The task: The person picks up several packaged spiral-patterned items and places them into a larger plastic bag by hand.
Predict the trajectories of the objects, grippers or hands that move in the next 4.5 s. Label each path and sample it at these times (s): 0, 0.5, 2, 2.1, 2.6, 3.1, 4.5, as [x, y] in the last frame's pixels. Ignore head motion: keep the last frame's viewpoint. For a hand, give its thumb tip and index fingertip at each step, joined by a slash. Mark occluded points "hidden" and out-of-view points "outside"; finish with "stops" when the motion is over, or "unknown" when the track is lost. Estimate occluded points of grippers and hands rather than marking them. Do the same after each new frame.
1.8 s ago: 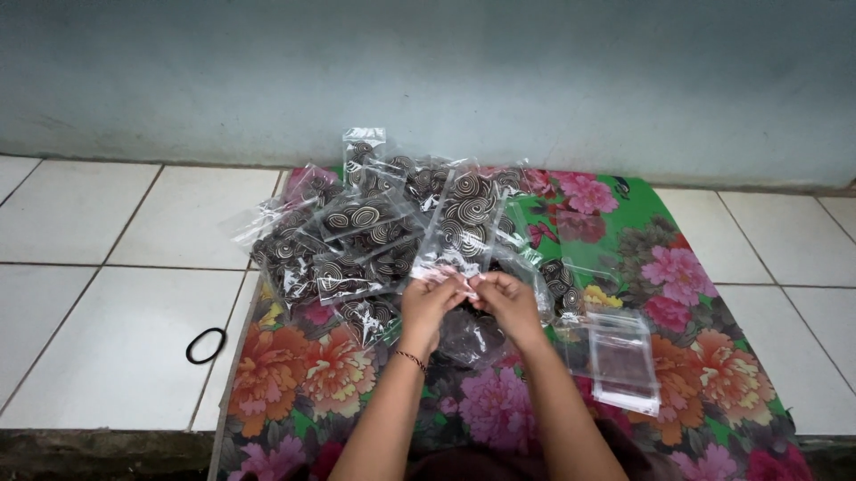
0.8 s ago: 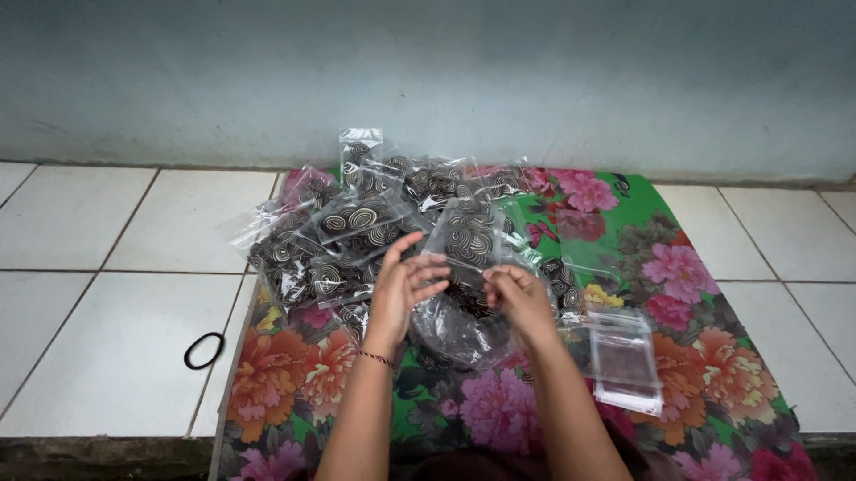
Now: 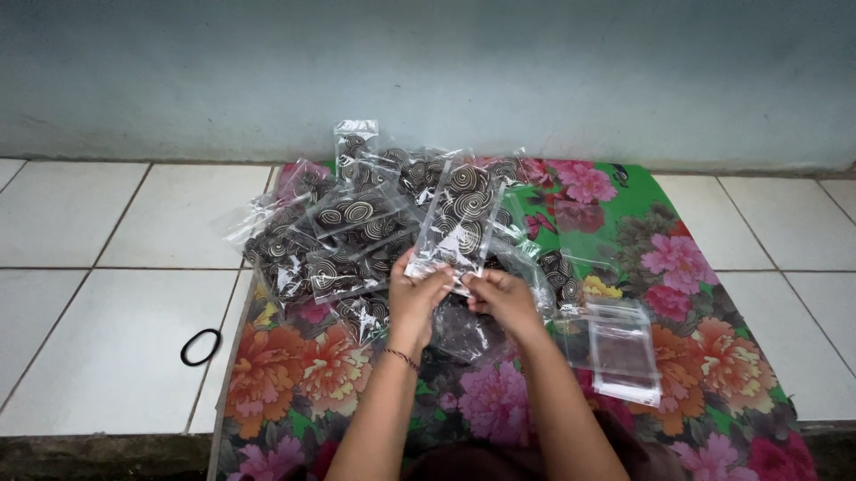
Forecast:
left hand: [449, 271]/[412, 252] [454, 280]/[393, 253] [449, 278]/[408, 257] [447, 274]/[407, 258] [443, 272]/[434, 266] [450, 275]/[438, 274] [440, 276]/[446, 278]

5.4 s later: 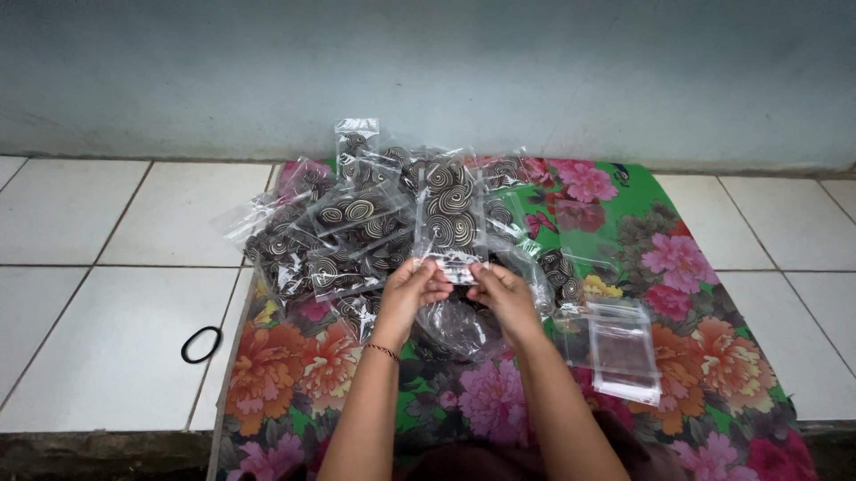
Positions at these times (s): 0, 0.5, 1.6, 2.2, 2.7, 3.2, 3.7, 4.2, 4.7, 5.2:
clear zip bag filled with spiral snacks: [451, 218] [465, 233] [445, 303] [446, 288] [467, 274] [470, 280] [465, 277] [413, 217] [478, 271] [489, 236]
left hand: [430, 263]/[437, 268] [442, 283]/[444, 271] [435, 267]/[446, 269] [471, 357]/[460, 265] [463, 274]/[465, 241] [462, 264]/[463, 264] [444, 258]/[447, 258] [335, 239]/[349, 232] [399, 268]/[429, 251] [470, 307]/[459, 258]
right hand: [476, 268]/[472, 271] [475, 267]/[475, 266] [443, 308]/[445, 306] [476, 267]/[466, 252] [466, 280]/[474, 253] [481, 273]/[483, 273] [479, 276]/[487, 279] [537, 259]/[537, 260] [532, 255]/[529, 252] [512, 266]/[507, 280]

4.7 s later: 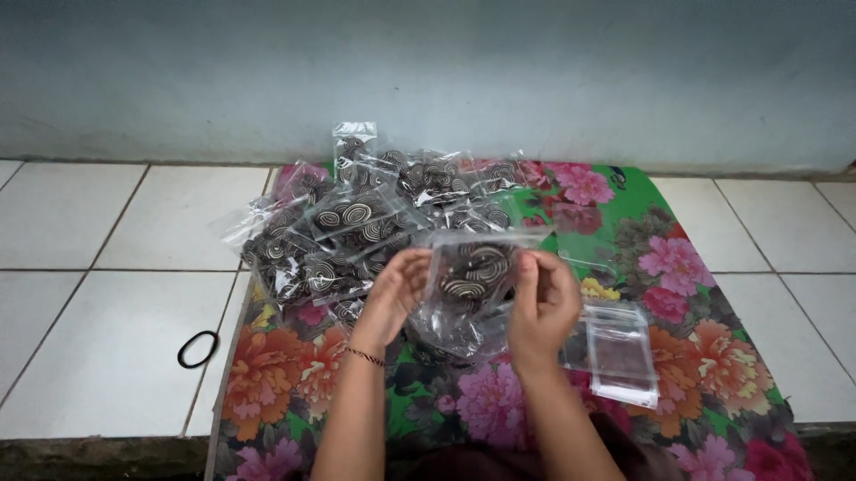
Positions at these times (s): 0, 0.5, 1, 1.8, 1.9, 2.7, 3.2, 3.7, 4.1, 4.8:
clear zip bag filled with spiral snacks: [475, 274] [487, 239] [469, 244] [424, 227] [405, 228] [366, 242] stops
empty clear zip bag: [582, 339] [582, 339] [582, 339] [582, 339] [582, 339] [582, 339] [582, 315] [548, 259] [493, 246] [506, 260]
left hand: [396, 271]/[426, 253] [467, 310]/[456, 261] [477, 321]/[468, 285] [429, 282]/[388, 242] [423, 294]/[384, 238] [455, 255]/[416, 215] [565, 289]/[571, 261] [550, 284]/[525, 258] [454, 274]/[458, 270] [464, 290]/[464, 286]
right hand: [528, 258]/[526, 255] [509, 268]/[504, 283] [501, 273]/[496, 285] [452, 292]/[461, 259] [442, 290]/[465, 251] [475, 274]/[469, 266] [563, 336]/[561, 336] [541, 276]/[544, 268] [459, 290]/[459, 273] [468, 311]/[467, 287]

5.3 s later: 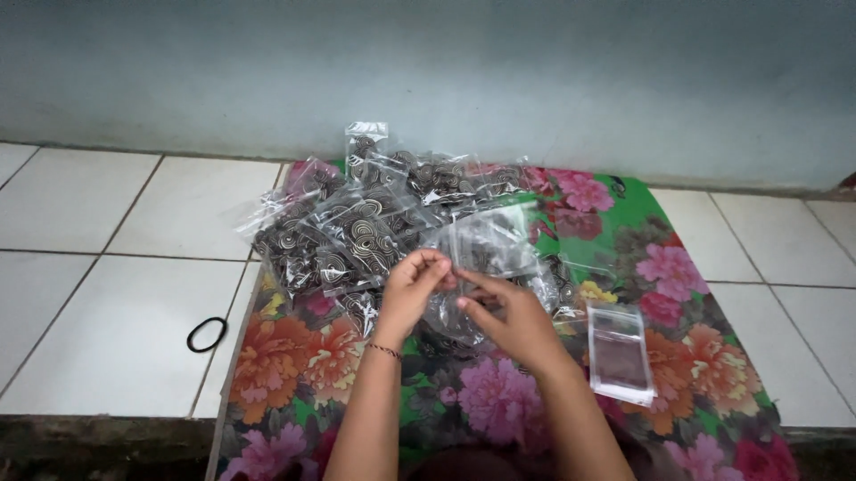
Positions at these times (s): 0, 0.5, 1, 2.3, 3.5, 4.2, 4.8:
empty clear zip bag: [492, 240] [495, 241] [515, 229] [497, 234] [490, 234] [485, 231] [481, 232]
left hand: [444, 262]/[447, 261] [456, 271]/[454, 268] [466, 253]/[471, 251] [470, 268]/[461, 267] [462, 275]/[459, 277] [459, 274]/[457, 278] [458, 263]/[457, 275]
right hand: [461, 306]/[459, 274] [455, 303]/[456, 278] [474, 259]/[481, 250] [469, 275]/[467, 270] [464, 276]/[463, 281] [464, 277]/[469, 278] [461, 265]/[461, 265]

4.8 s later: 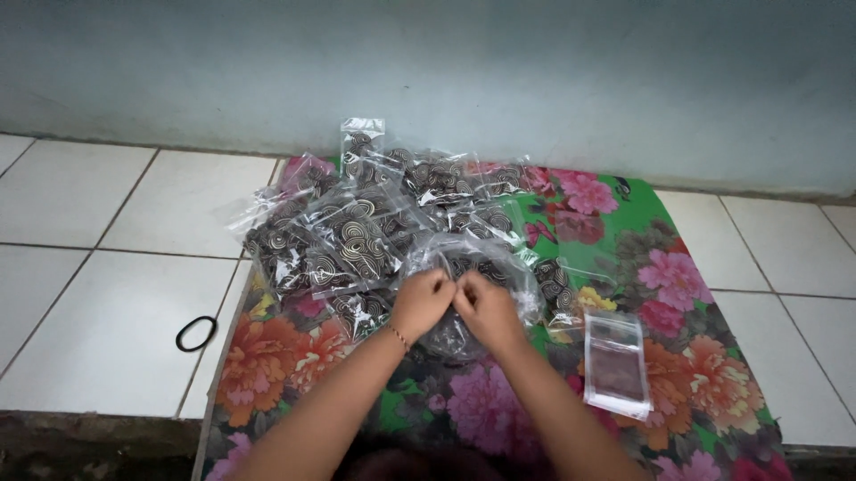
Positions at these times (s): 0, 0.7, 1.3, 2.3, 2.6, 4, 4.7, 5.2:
left hand: [454, 288]/[452, 300] [453, 292]/[454, 293] [457, 281]/[462, 291] [450, 279]/[453, 291] [452, 271]/[451, 286] [484, 301]/[480, 286] [422, 247]/[411, 238] [413, 243]/[405, 233]
right hand: [457, 291]/[458, 290] [461, 293]/[456, 288] [461, 284]/[454, 275] [456, 281]/[444, 272] [473, 281]/[464, 278] [485, 275]/[489, 264] [533, 272]/[535, 253] [529, 277]/[525, 260]

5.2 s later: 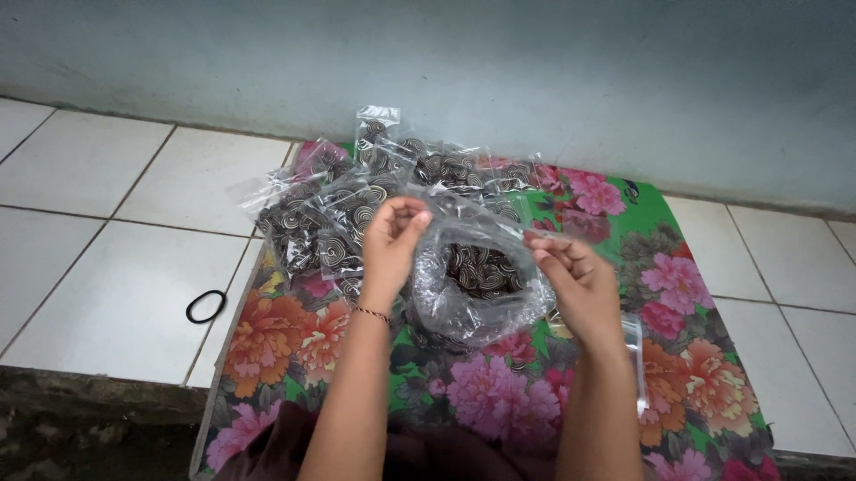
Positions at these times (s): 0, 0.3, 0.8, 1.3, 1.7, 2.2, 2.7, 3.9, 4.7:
empty clear zip bag: [479, 224] [490, 228] [480, 212] [485, 212] [494, 210] [507, 228] [496, 214] [494, 227] [506, 277]
left hand: [428, 216]/[421, 206] [430, 220]/[424, 208] [464, 245]/[461, 229] [472, 237]/[476, 231] [475, 239]/[469, 225] [482, 244]/[477, 230] [484, 246]/[485, 231] [474, 237]/[485, 234] [494, 258]/[499, 226]
right hand: [539, 252]/[537, 236] [554, 246]/[556, 238] [512, 244]/[512, 225] [479, 257]/[484, 225] [477, 255]/[479, 238] [495, 249]/[486, 244] [490, 250]/[494, 237] [488, 254]/[492, 237] [503, 261]/[494, 265]

